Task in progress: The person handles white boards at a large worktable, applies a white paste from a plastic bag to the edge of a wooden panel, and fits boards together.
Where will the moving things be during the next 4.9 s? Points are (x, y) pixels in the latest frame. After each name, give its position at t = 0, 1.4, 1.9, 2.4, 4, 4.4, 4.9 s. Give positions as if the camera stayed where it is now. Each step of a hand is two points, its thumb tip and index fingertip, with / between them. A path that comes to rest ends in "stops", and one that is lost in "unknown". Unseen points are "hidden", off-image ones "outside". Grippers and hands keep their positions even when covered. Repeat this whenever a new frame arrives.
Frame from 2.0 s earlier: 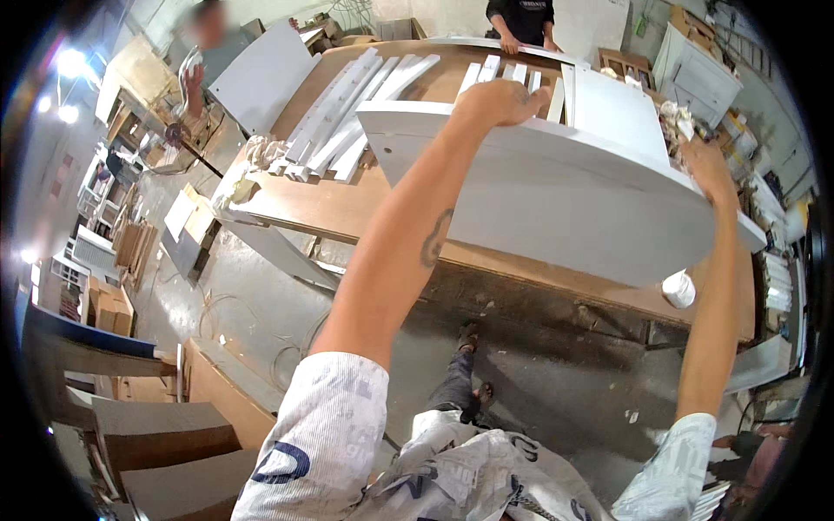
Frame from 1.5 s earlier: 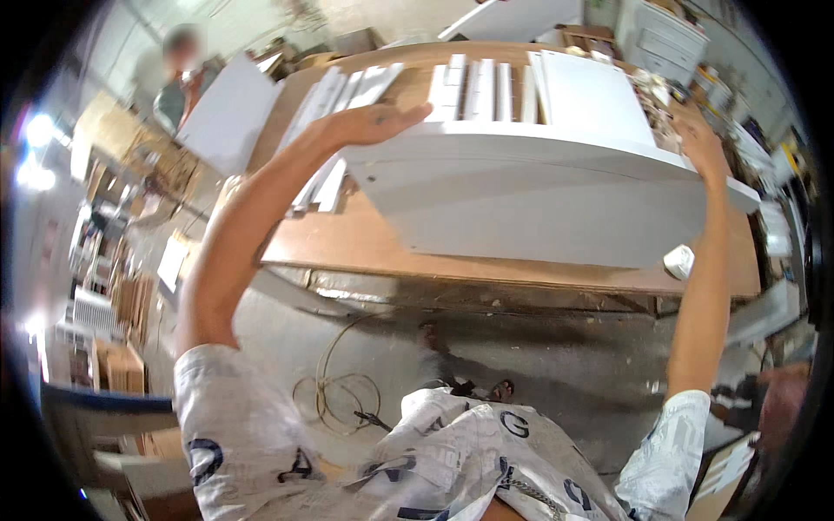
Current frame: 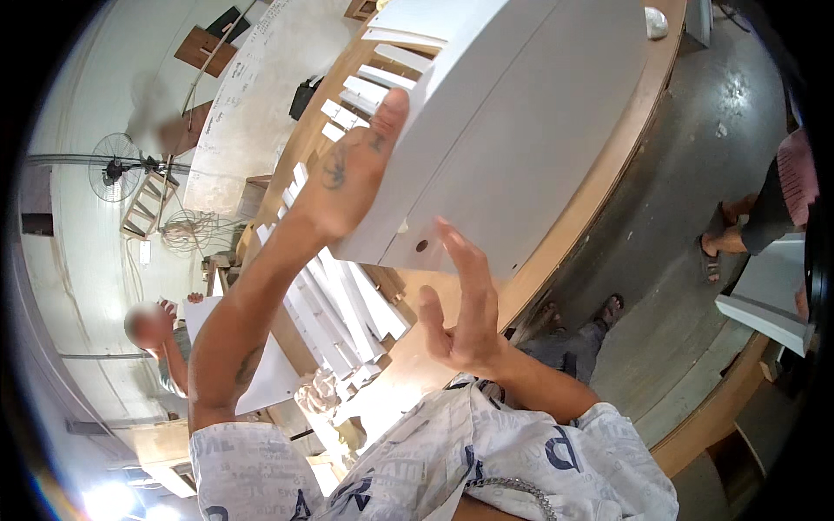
large white wooden panel: (521, 130) (495, 145) (513, 163) (530, 173) (587, 152) (541, 164) (540, 173)
left hand: (399, 90)/(395, 150) (406, 96)/(374, 182) (434, 104)/(411, 142) (431, 120)/(407, 134) (492, 93)/(434, 176) (466, 118)/(433, 177) (461, 124)/(424, 193)
right hand: (431, 286)/(455, 238) (397, 318)/(396, 250) (417, 345)/(439, 253) (653, 266)/(616, 213) (582, 248)/(576, 237) (585, 260)/(587, 255) (630, 255)/(614, 234)

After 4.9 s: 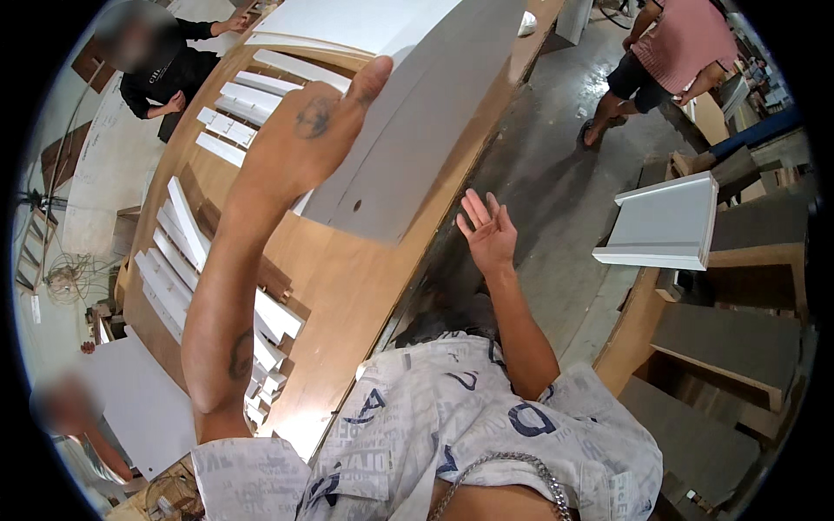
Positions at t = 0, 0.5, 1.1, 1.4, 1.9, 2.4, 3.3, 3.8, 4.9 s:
large white wooden panel: (437, 104) (443, 90) (437, 88) (437, 90) (436, 93) (421, 103) (418, 98) (417, 103) (365, 122)
left hand: (381, 64)/(332, 137) (390, 62)/(336, 136) (385, 58)/(341, 134) (377, 58)/(336, 135) (356, 74)/(315, 135) (340, 68)/(300, 158) (334, 67)/(302, 146) (345, 76)/(309, 158) (341, 76)/(322, 149)
right hand: (505, 206)/(486, 194) (513, 214)/(503, 162) (441, 222)/(430, 178) (426, 224)/(421, 175) (346, 253)/(379, 177) (320, 258)/(353, 176) (367, 213)/(376, 233) (362, 213)/(377, 156) (351, 249)/(340, 189)

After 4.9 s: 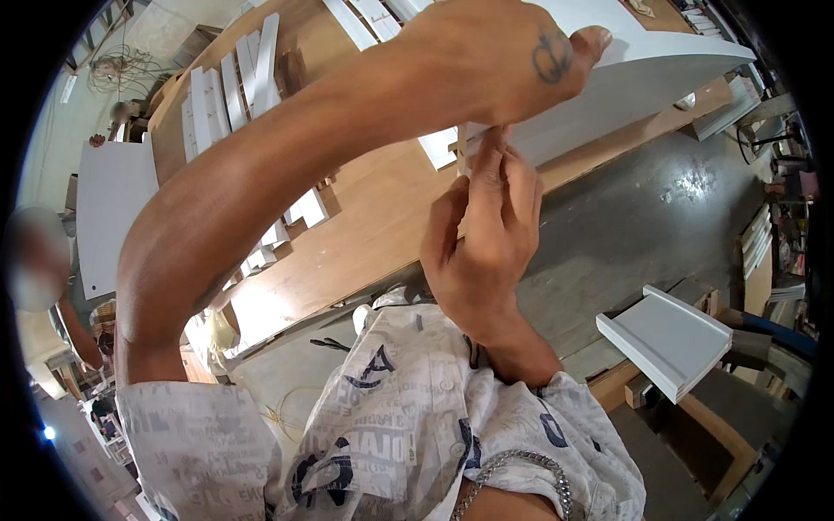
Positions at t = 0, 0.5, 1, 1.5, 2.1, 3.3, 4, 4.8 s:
large white wooden panel: (593, 98) (596, 90) (615, 99) (600, 87) (596, 81) (615, 87) (658, 90) (705, 87)
left hand: (609, 41)/(520, 80) (556, 7)/(503, 25) (465, 155)/(486, 26) (459, 122)/(466, 19) (458, 119)/(474, 13) (469, 129)/(482, 27) (567, 76)/(577, 13) (688, 84)/(685, 37)
right hand: (459, 194)/(500, 131) (558, 215)/(583, 165) (513, 222)/(515, 213) (508, 216)/(511, 208) (466, 160)/(579, 118) (634, 236)/(630, 162) (665, 225)/(647, 240) (684, 109)/(707, 86)

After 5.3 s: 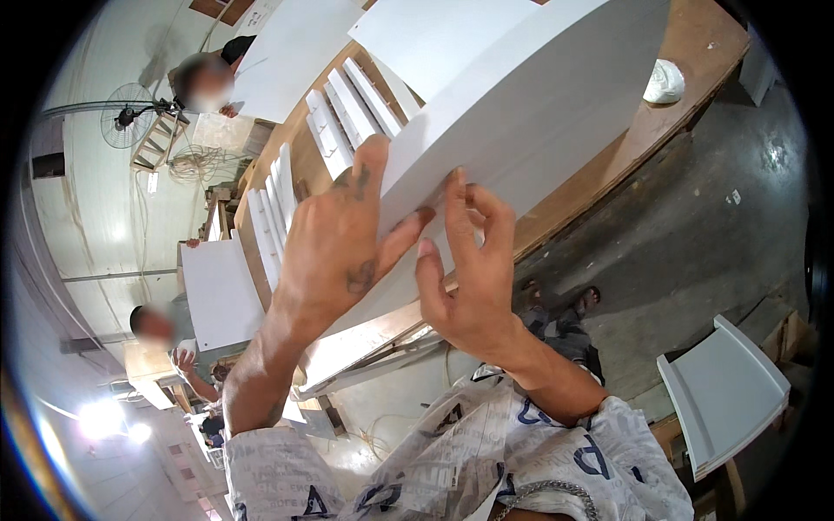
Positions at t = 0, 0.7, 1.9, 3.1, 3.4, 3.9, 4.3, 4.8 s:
large white wooden panel: (521, 137) (581, 109) (511, 155) (495, 129) (506, 123) (534, 115) (522, 115) (532, 119)
left hand: (420, 218)/(381, 152) (443, 230)/(381, 121) outside/(488, 11) outside/(482, 35) outside/(482, 33) outside/(473, 36) outside/(481, 39) outside/(494, 42)
right hand: (439, 247)/(456, 175) (546, 234)/(547, 235) (574, 188)/(557, 224) (530, 119)/(550, 45) (565, 113)/(571, 77) (669, 27)/(668, 20) (630, 32)/outside (660, 122)/(677, 114)

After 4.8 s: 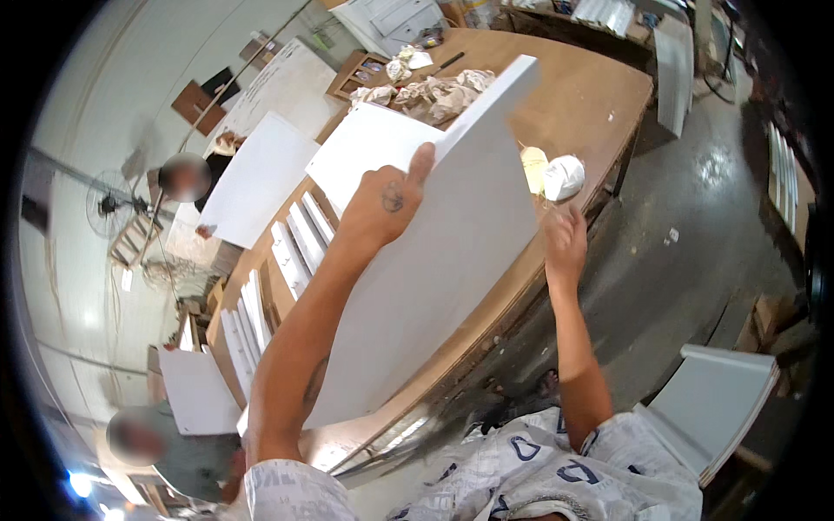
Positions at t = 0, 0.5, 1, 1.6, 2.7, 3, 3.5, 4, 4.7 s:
large white wooden panel: (430, 267) (395, 309) (343, 341) (329, 366) (403, 331) (379, 331) (396, 330) (460, 359) outside
left hand: (434, 149)/(404, 210) (461, 193)/(445, 178) (338, 332)/(313, 308) (275, 419)/(259, 404) (300, 432)/(305, 417) (278, 434)/(284, 425) (304, 441)/(302, 434) (304, 515)/(301, 514) unknown
right hand: (550, 225)/(569, 209) (516, 280)/(522, 288) (559, 172)/(552, 164) (359, 192)/(372, 166) (567, 133)/(562, 137) (572, 136)/(564, 134) (575, 127)/(567, 126) (502, 231)/(489, 254) (272, 381)/(291, 392)

